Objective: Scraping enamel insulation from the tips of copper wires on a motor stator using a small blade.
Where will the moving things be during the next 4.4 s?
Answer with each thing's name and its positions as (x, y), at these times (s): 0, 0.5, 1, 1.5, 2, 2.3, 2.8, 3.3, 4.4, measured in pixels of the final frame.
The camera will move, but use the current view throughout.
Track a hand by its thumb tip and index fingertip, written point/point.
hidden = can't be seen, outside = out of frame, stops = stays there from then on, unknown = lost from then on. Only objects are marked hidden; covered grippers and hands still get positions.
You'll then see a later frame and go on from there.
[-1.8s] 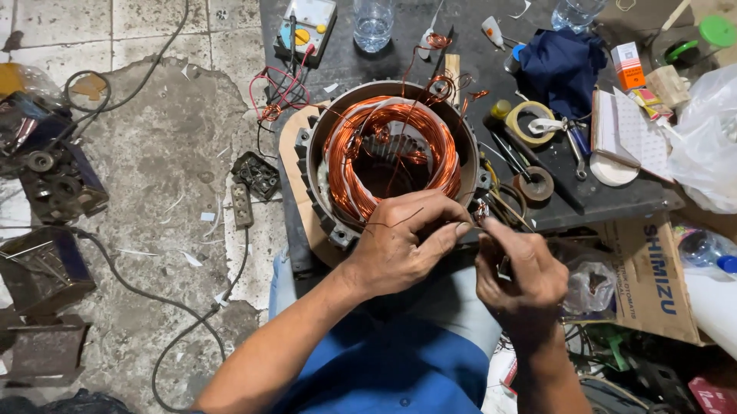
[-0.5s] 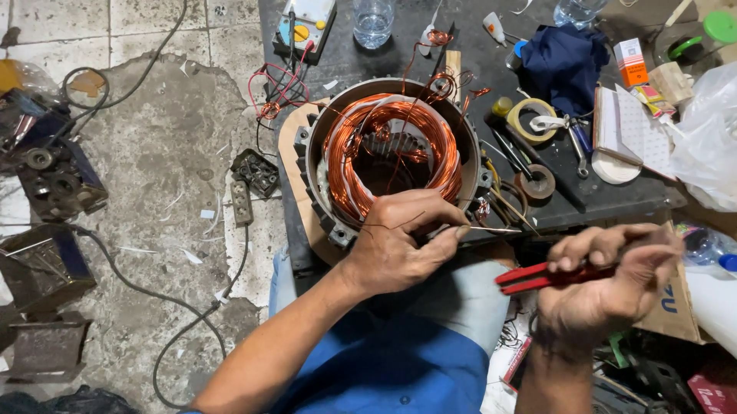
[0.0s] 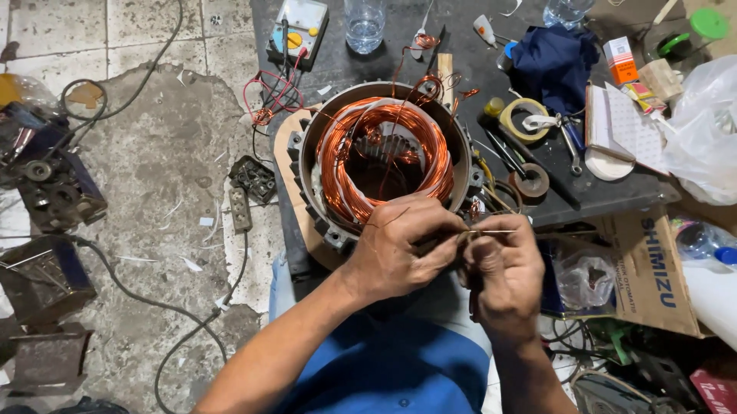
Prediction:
red utility knife: (473, 287) (462, 294) (503, 273) (547, 250) (490, 287) (476, 296) (531, 263) (498, 269) (528, 276)
right hand: (488, 237)/(486, 231) (481, 237)/(474, 226) (490, 259)/(501, 222) (583, 248)/(579, 224) (548, 227)/(527, 223) (508, 244)/(486, 229) (516, 246)/(524, 215) (459, 239)/(464, 242) (544, 253)/(559, 230)

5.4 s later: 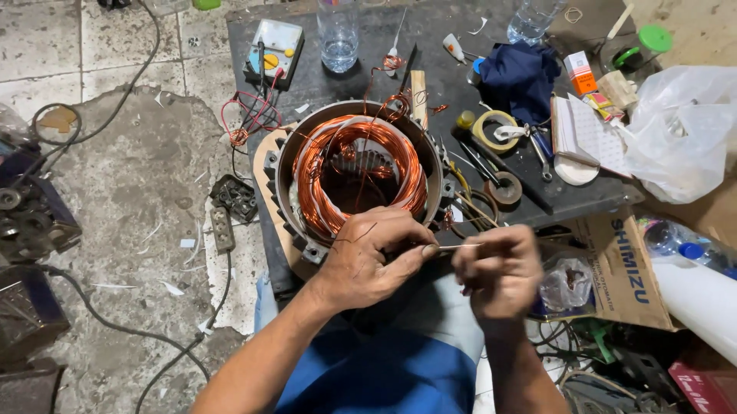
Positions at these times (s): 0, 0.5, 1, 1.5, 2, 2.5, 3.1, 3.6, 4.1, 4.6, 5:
red utility knife: (470, 282) (458, 301) (466, 284) (461, 295) (502, 291) (499, 313) (478, 297) (494, 299) (495, 304) (535, 282) (501, 228)
thin copper wire lead: (451, 246) (450, 243) (435, 234) (452, 241) (457, 248) (471, 234) (495, 257) (495, 263) (487, 259) (450, 202) (397, 174)
left hand: (431, 245)/(433, 248) (437, 248)/(433, 241) (431, 237)/(428, 239) (432, 240)/(431, 243) (438, 248)/(435, 244) (443, 249)/(451, 226) (445, 247)/(467, 238) (465, 250)/(465, 245) (466, 234)/(470, 241) (443, 207)/(448, 198) (419, 183)/(421, 173)
right hand: (489, 254)/(488, 235) (484, 241)/(473, 237) (454, 260)/(453, 243) (483, 243)/(456, 246) (537, 263)/(535, 251) (516, 272)/(509, 260) (483, 259)/(489, 252) (502, 267)/(505, 261) (513, 268)/(499, 262) (572, 223)/(559, 228) (485, 177)/(486, 190)

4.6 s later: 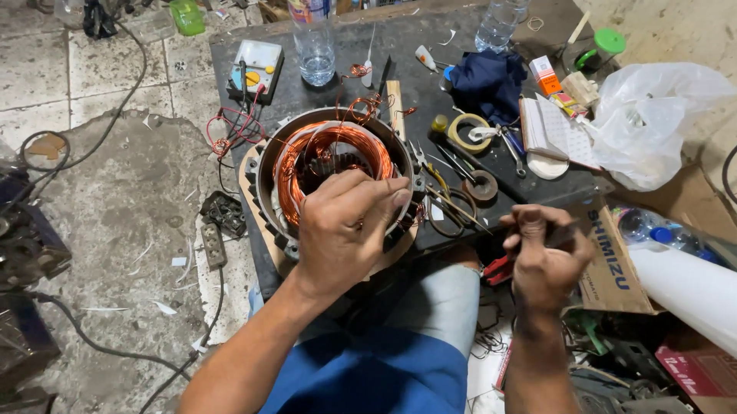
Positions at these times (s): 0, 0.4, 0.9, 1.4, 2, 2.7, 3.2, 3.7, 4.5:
red utility knife: (504, 266) (472, 218) (442, 173) (437, 205) stops
thin copper wire lead: (409, 187) (361, 166) (367, 192) (379, 210) hidden hidden hidden hidden hidden
left hand: (403, 192)/(407, 184) (381, 173)/(384, 165) (389, 189)/(394, 185) (394, 228)/(398, 218) (289, 275)/(278, 259) (287, 215)/(291, 212) (264, 204)/(269, 198) (253, 206)/(264, 195) (236, 214)/(249, 204)
right hand: (530, 206)/(521, 213) (457, 174)/(460, 187) (444, 153)/(449, 154) (378, 205)/(378, 188) (402, 229)/(408, 223) (340, 287)/(338, 252) (335, 284)/(336, 250) (337, 284)/(336, 250) (347, 282)/(341, 252)

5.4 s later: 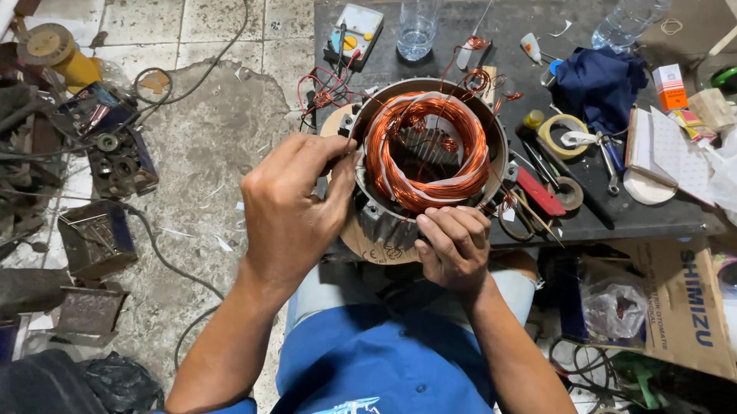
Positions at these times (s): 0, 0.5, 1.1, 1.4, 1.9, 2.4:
motor stator with copper windings: (428, 156) (426, 160) (426, 157) (426, 150) (419, 165) (425, 173)
left hand: (350, 152)/(354, 148) (352, 149)/(356, 139) (378, 164)/(381, 149) (396, 174)/(401, 150) (378, 171)/(386, 183) (390, 206)/(388, 211)
right hand: (420, 243)/(419, 219) (419, 241)/(419, 221) (420, 243)/(419, 218) (404, 216)/(407, 183) (383, 228)/(396, 189) (374, 256)/(401, 218)

